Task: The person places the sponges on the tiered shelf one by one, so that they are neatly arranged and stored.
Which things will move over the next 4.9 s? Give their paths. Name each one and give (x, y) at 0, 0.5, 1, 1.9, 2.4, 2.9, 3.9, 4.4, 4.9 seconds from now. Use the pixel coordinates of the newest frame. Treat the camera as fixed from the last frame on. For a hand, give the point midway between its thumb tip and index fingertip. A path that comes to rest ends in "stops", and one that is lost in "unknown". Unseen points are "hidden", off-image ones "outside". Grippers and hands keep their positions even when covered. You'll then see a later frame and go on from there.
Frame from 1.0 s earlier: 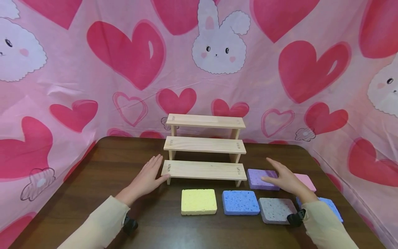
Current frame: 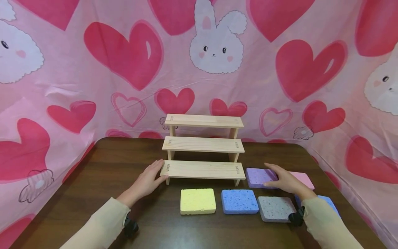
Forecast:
purple sponge: (262, 178) (262, 178) (262, 178) (264, 175) (267, 173) (270, 167) (271, 155) (267, 150) (260, 143)
right hand: (266, 175) (264, 178) (264, 180) (267, 177) (270, 174) (274, 168) (276, 157) (271, 150) (266, 143)

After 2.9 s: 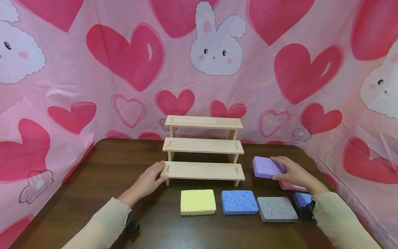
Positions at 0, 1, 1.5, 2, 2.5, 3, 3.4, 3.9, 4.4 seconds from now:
purple sponge: (269, 168) (271, 156) (266, 150) (259, 144) (255, 141) (248, 138) (240, 134) (228, 130) (217, 124)
right hand: (273, 169) (275, 158) (270, 151) (265, 144) (259, 141) (252, 138) (244, 134) (232, 129) (221, 123)

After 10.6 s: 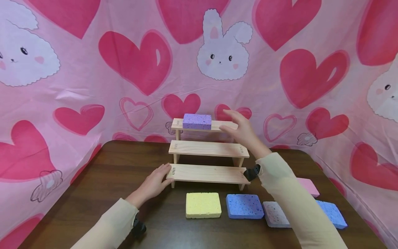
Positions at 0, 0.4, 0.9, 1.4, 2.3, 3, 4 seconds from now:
right hand: (222, 118) (233, 122) (248, 129) (263, 134) (289, 145) (299, 155) (307, 176)

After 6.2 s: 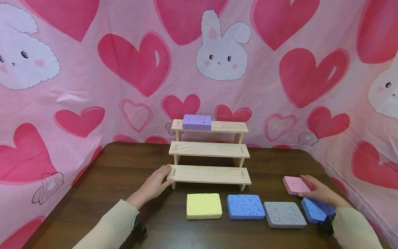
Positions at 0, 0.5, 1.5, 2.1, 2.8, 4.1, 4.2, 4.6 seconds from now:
pink sponge: (300, 186) (299, 184) (304, 180) (300, 172) (295, 164) (280, 153) (280, 153) (274, 150)
right hand: (303, 186) (302, 186) (307, 182) (303, 174) (298, 166) (284, 155) (282, 155) (277, 152)

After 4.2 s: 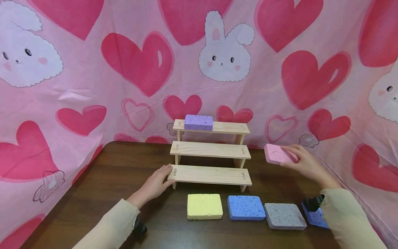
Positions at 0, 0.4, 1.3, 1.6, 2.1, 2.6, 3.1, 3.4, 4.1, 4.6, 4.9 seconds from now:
pink sponge: (281, 154) (276, 152) (266, 148) (262, 147) (259, 143) (255, 139) (250, 135) (248, 132) (245, 126) (240, 124) (238, 122)
right hand: (283, 156) (278, 153) (267, 150) (264, 149) (260, 145) (256, 139) (252, 135) (249, 133) (246, 127) (241, 125) (239, 123)

